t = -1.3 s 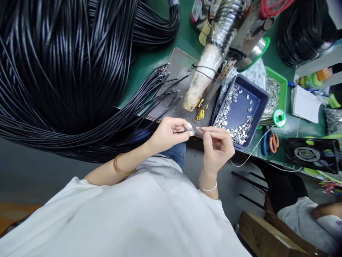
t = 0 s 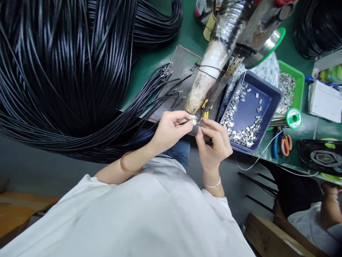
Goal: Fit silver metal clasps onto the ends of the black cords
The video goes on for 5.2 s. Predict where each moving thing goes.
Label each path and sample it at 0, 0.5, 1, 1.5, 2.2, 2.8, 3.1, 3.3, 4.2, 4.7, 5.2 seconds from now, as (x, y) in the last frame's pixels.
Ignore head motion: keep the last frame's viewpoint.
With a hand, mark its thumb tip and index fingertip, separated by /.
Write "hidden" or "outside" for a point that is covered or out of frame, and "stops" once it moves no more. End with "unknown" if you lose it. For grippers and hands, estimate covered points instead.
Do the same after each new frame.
black cord: (183, 122) (182, 124) (183, 124) (182, 125) (180, 133) (181, 130) (182, 126) stops
left hand: (197, 123)/(197, 124) (196, 126)/(197, 126) (196, 126)/(195, 126) (196, 127)/(195, 129) (193, 135)/(195, 138) (191, 131)/(195, 131) (196, 128)/(195, 129) (199, 126)/(194, 128) (197, 125)/(194, 126) (196, 127)/(193, 128) (197, 128)/(191, 128)
right hand: (199, 132)/(199, 130) (199, 132)/(199, 132) (198, 131)/(199, 132) (198, 132)/(199, 132) (203, 137)/(204, 135) (220, 137)/(225, 131) (200, 132)/(201, 132) (199, 129)/(200, 129) (199, 130)/(199, 129) (200, 131)/(200, 130) (199, 132)/(200, 132)

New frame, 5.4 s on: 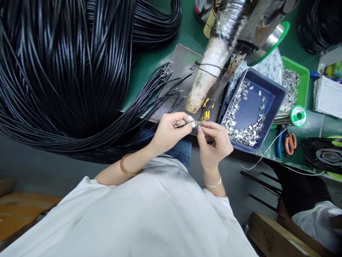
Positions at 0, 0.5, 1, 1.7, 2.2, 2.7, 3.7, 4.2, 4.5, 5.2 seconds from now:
black cord: (183, 125) (183, 124) (183, 125) (182, 122) (182, 123) (181, 149) hidden hidden hidden hidden
black cord: hidden hidden hidden hidden hidden hidden (138, 69) (180, 136) (186, 133) (186, 136)
silver metal clasp: (200, 124) (200, 123) (199, 123) (199, 121) (200, 122) (193, 152) hidden hidden hidden hidden
silver metal clasp: hidden hidden hidden hidden hidden hidden hidden (259, 127) (214, 134) (203, 135)
silver solder wire: (261, 158) (261, 157) (262, 157) (259, 157) (259, 155) (270, 145) (276, 142) (254, 100) (263, 162) (261, 162)
left hand: (197, 125)/(191, 129) (196, 125)/(193, 128) (197, 125)/(191, 128) (197, 121)/(191, 129) (197, 122)/(192, 129) (187, 154)/(187, 156) (145, 87)/(144, 84) (197, 140)/(196, 137) (199, 136)/(197, 137) (201, 140)/(201, 141)
right hand: (199, 130)/(200, 129) (200, 128)/(200, 128) (199, 130)/(199, 129) (200, 129)/(200, 127) (199, 131)/(199, 128) (248, 156)/(260, 147) (241, 128)/(242, 131) (261, 130)/(262, 133) (214, 139)/(214, 139) (204, 136)/(204, 136)

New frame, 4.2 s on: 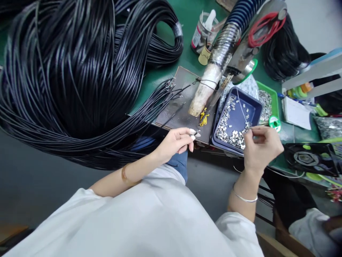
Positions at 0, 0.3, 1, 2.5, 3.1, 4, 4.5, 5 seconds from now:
black cord: (184, 136) (190, 133) (190, 136) (187, 133) (186, 133) (184, 129) (187, 127) (187, 125)
silver metal clasp: (247, 130) (213, 133) (204, 135) (201, 132) (199, 133) (199, 127) (199, 125) (200, 124)
silver solder wire: (242, 109) (254, 153) (253, 154) (249, 152) (247, 151) stops
left hand: (200, 138)/(198, 137) (201, 135)/(199, 137) (203, 139)/(203, 141) (205, 134)/(199, 134) (199, 136)/(195, 136) (198, 130)/(195, 131) (199, 127)/(197, 130) (198, 126)/(198, 127)
right hand: (249, 132)/(250, 134) (214, 138)/(214, 138) (204, 137)/(204, 136) (208, 139)/(209, 138) (201, 136)/(200, 134) (208, 134)/(209, 132) (200, 132)/(201, 134) (200, 132)/(202, 133)

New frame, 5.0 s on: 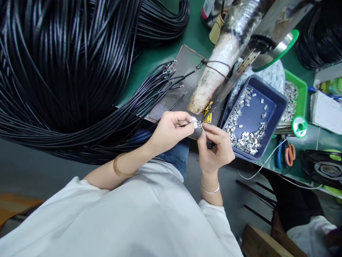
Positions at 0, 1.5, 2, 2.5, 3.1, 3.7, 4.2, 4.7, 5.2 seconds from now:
black cord: (184, 125) (184, 125) (184, 126) (184, 129) (185, 130) (186, 126) (185, 126) (183, 154) hidden
black cord: (174, 105) (174, 105) (174, 105) (174, 105) (174, 105) (174, 105) (174, 105) (174, 105) (168, 97)
silver metal clasp: (201, 124) (202, 123) (203, 124) (200, 130) (202, 129) (204, 125) (203, 126) (197, 155) hidden
silver solder wire: (262, 166) (264, 165) (264, 165) (264, 166) (277, 146) (263, 162) (263, 161) (274, 148) (273, 153)
left hand: (198, 127)/(198, 128) (200, 129)/(198, 129) (200, 130)/(198, 130) (198, 134)/(194, 136) (199, 132)/(195, 134) (198, 130)/(197, 131) (198, 131)/(197, 131) (188, 158)/(191, 158) (175, 107)/(173, 105)
right hand: (201, 133)/(203, 135) (201, 131)/(203, 133) (203, 132)/(205, 133) (204, 134)/(205, 134) (237, 148)/(249, 143) (202, 133)/(204, 132) (201, 133)/(204, 135) (254, 156)/(265, 152) (242, 127)/(241, 130)

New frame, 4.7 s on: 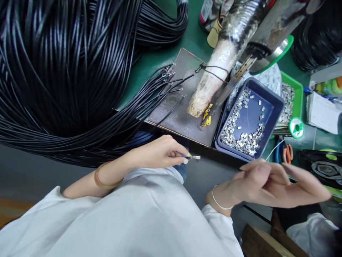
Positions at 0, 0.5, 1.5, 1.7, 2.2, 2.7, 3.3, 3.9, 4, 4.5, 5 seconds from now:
black cord: (173, 109) (167, 101) (182, 141) (183, 133) (184, 135) (188, 143) (182, 137) (181, 135) (180, 134) (181, 132) (181, 136)
silver metal clasp: hidden hidden hidden (233, 135) (202, 136) (201, 139) (200, 138) (197, 139) (197, 137) stops
silver solder wire: (273, 151) (271, 154) (271, 155) (245, 106) (263, 170) (262, 170) (260, 169) (260, 170) (259, 170) (259, 168) (258, 167)
left hand: (188, 161)/(191, 160) (175, 110)/(173, 108) (199, 139)/(194, 144) (200, 138)/(195, 142) (198, 138)/(199, 141) (196, 141)/(195, 145) (203, 146)/(195, 145) (197, 144)/(196, 141) (197, 141)/(195, 140) (196, 138)/(194, 139) (195, 140)/(191, 144)
right hand: (253, 158)/(263, 154) (241, 128)/(240, 131) (241, 127)/(240, 131) (239, 132)/(240, 136) (204, 138)/(203, 138) (203, 141)/(202, 140) (201, 141)/(201, 139) (219, 143)/(218, 141) (219, 149)/(221, 144) (203, 140)/(204, 138) (199, 141)/(197, 138)

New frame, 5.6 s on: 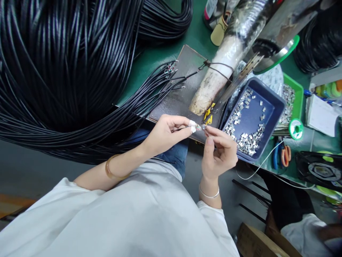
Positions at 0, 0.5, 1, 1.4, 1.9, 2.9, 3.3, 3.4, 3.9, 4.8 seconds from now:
silver solder wire: (260, 166) (260, 165) (262, 164) (261, 164) (262, 162) (262, 161) (262, 159) (262, 159) (262, 164) (261, 163)
left hand: (198, 130)/(197, 133) (197, 129)/(201, 129) (197, 128)/(199, 129) (196, 129)/(198, 132) (197, 128)/(200, 130) (197, 131)/(197, 134) (198, 130)/(203, 129) (197, 130)/(202, 129) (194, 135)/(202, 134) (199, 130)/(200, 131)
right hand: (207, 140)/(209, 138) (202, 135)/(205, 138) (201, 135)/(204, 138) (202, 135)/(204, 135) (202, 135)/(204, 136) (202, 133)/(203, 133) (202, 132)/(204, 130) (201, 133)/(203, 132) (201, 137)/(202, 136) (203, 135)/(206, 136)

